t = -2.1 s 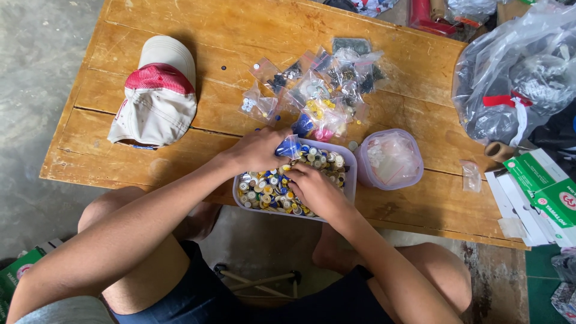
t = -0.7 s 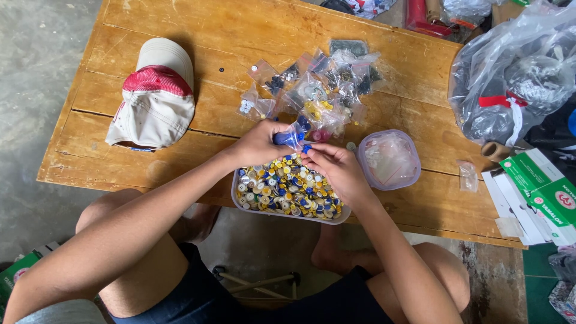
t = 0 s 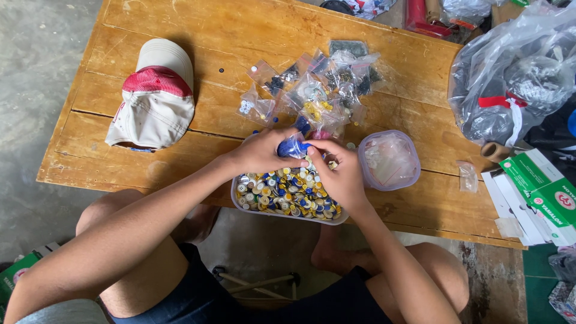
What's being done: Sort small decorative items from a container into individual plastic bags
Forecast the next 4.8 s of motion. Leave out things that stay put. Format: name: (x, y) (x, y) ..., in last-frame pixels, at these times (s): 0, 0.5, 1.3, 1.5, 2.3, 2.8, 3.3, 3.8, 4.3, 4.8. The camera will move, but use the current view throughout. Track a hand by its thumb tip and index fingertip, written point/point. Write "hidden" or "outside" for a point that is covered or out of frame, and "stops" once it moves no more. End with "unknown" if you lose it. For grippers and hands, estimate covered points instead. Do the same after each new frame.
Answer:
small zip bag of blue buttons: (291, 147) (289, 132) (293, 185) (295, 198) (285, 161) (287, 184) (294, 176) (287, 177) (296, 186) (302, 167)
left hand: (306, 164)/(305, 144) (306, 137)/(302, 130) (298, 194)/(300, 183) (294, 203)/(298, 197) (289, 170)/(291, 162) (279, 184)/(291, 181) (285, 178)/(298, 173) (279, 177)/(295, 176) (287, 177)/(299, 181) (298, 176)/(308, 168)
right hand: (310, 149)/(305, 140) (315, 162)/(311, 159) (315, 179)/(316, 175) (318, 189)/(315, 184) (312, 172)/(310, 164) (304, 186)/(300, 183) (309, 177)/(308, 176) (303, 186)/(303, 182) (308, 185)/(304, 178) (316, 175)/(312, 167)

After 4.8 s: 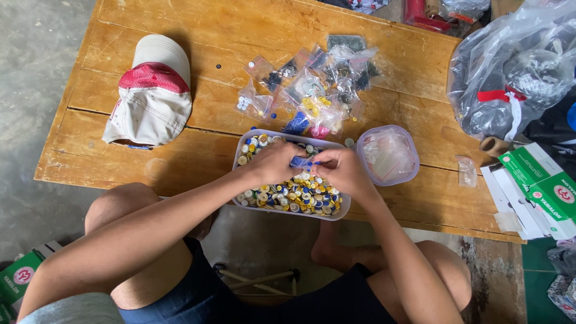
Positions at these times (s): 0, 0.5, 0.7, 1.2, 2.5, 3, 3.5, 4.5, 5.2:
small zip bag of blue buttons: (301, 163) (298, 150) (298, 149) (287, 138) (292, 143) (297, 157) (299, 155) (284, 128) (284, 122)
blue buttons: hidden hidden hidden (333, 152) (324, 152) (317, 149) (318, 150) hidden hidden
left hand: (297, 171)/(307, 163) (306, 160)/(307, 156) (306, 161)/(307, 158) (292, 152)/(293, 150) (305, 145)/(299, 141) (306, 171)/(305, 149) (309, 170)/(309, 141) (284, 115)/(295, 119) (293, 102)/(293, 107)
right hand: (315, 170)/(310, 163) (317, 164)/(313, 155) (316, 162)/(312, 153) (340, 140)/(330, 142) (327, 156)/(313, 144) (321, 154)/(305, 144) (319, 155)/(305, 138) (310, 165)/(304, 152) (295, 164)/(290, 154)

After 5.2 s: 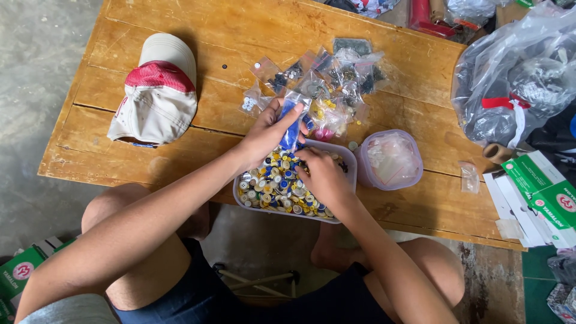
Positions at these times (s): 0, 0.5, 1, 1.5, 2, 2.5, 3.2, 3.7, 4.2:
left hand: (300, 105)/(299, 109) (300, 116)/(299, 122) (306, 120)/(304, 124) (308, 124)/(307, 127) (311, 126)/(308, 129) (299, 143)/(292, 133) (303, 150)/(303, 130) (304, 140)/(299, 127) (307, 147)/(304, 129)
right hand: (299, 166)/(295, 156) (298, 157)/(296, 155) (304, 164)/(297, 161) (297, 167)/(294, 164) (291, 170)/(292, 166) (300, 157)/(296, 154) (314, 144)/(312, 137) (317, 144)/(314, 136) (310, 146)/(305, 137)

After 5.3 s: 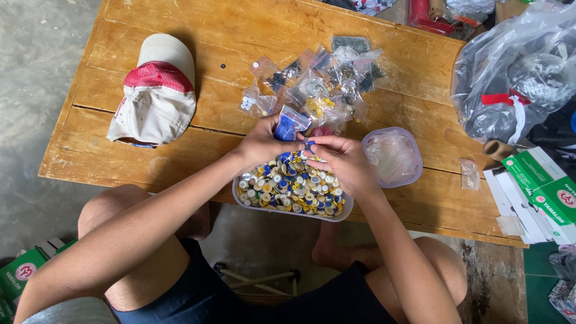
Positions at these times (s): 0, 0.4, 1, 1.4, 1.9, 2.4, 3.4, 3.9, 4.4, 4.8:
small zip bag of blue buttons: (289, 124) (285, 122) (290, 127) (300, 142) (297, 135) (283, 118) (285, 119) (283, 120) (289, 129) (289, 135)
blue buttons: (310, 146) (311, 142) (308, 143) (317, 133) hidden hidden hidden hidden hidden hidden
left hand: (304, 148)/(300, 131) (300, 144)/(296, 130) (304, 146)/(303, 133) (312, 151)/(311, 142) (312, 140)/(314, 133) (298, 119)/(292, 122) (300, 127)/(289, 119) (298, 120)/(291, 120) (301, 137)/(295, 128) (297, 148)/(293, 134)
right hand: (309, 148)/(307, 137) (313, 146)/(312, 137) (309, 151)/(305, 141) (320, 136)/(318, 126) (321, 138)/(312, 127) (319, 156)/(319, 154) (301, 166)/(292, 158) (291, 174)/(285, 168) (303, 159)/(298, 155) (313, 155)/(306, 147)

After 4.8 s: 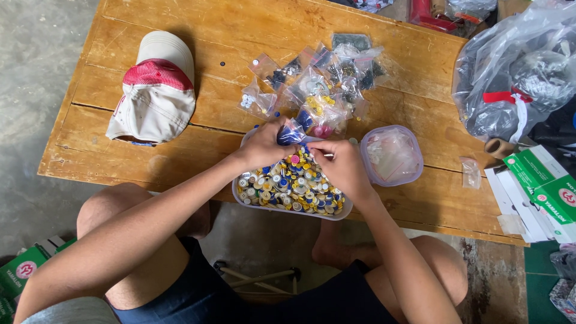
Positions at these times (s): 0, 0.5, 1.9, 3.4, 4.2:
small zip bag of blue buttons: (290, 133) (288, 155) (285, 135) (277, 156) (275, 133)
blue buttons: hidden hidden (304, 147) hidden (290, 144)
left hand: (298, 147)/(293, 132) (288, 165)/(296, 157) (299, 141)/(305, 138) (268, 160)/(282, 154) (285, 143)/(293, 137)
right hand: (313, 154)/(307, 146) (303, 167)/(297, 169) (309, 144)/(301, 141) (288, 164)/(285, 161) (295, 151)/(294, 144)

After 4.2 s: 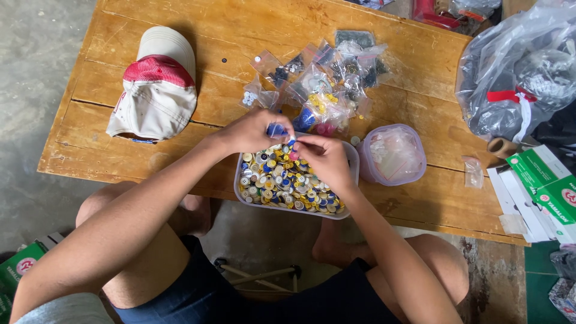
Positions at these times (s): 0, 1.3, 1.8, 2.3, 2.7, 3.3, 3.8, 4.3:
small zip bag of blue buttons: (277, 131) (278, 125) (289, 147) (300, 150) (296, 149) (302, 150) stops
blue buttons: (292, 142) (303, 143) (313, 142) (310, 144) (303, 144) hidden hidden hidden
left hand: (287, 141)/(296, 135) (288, 134)/(296, 125) (306, 164)/(298, 154) (321, 167)/(314, 152) (312, 166)/(309, 145) (309, 153)/(313, 135) (312, 138)/(319, 131) (313, 136)/(320, 132)
right hand: (298, 149)/(296, 142) (308, 146)/(297, 134) (318, 151)/(305, 132) (317, 151)/(304, 130) (313, 151)/(302, 132) (316, 148)/(314, 144) (320, 144)/(314, 134) (319, 141)/(318, 137)

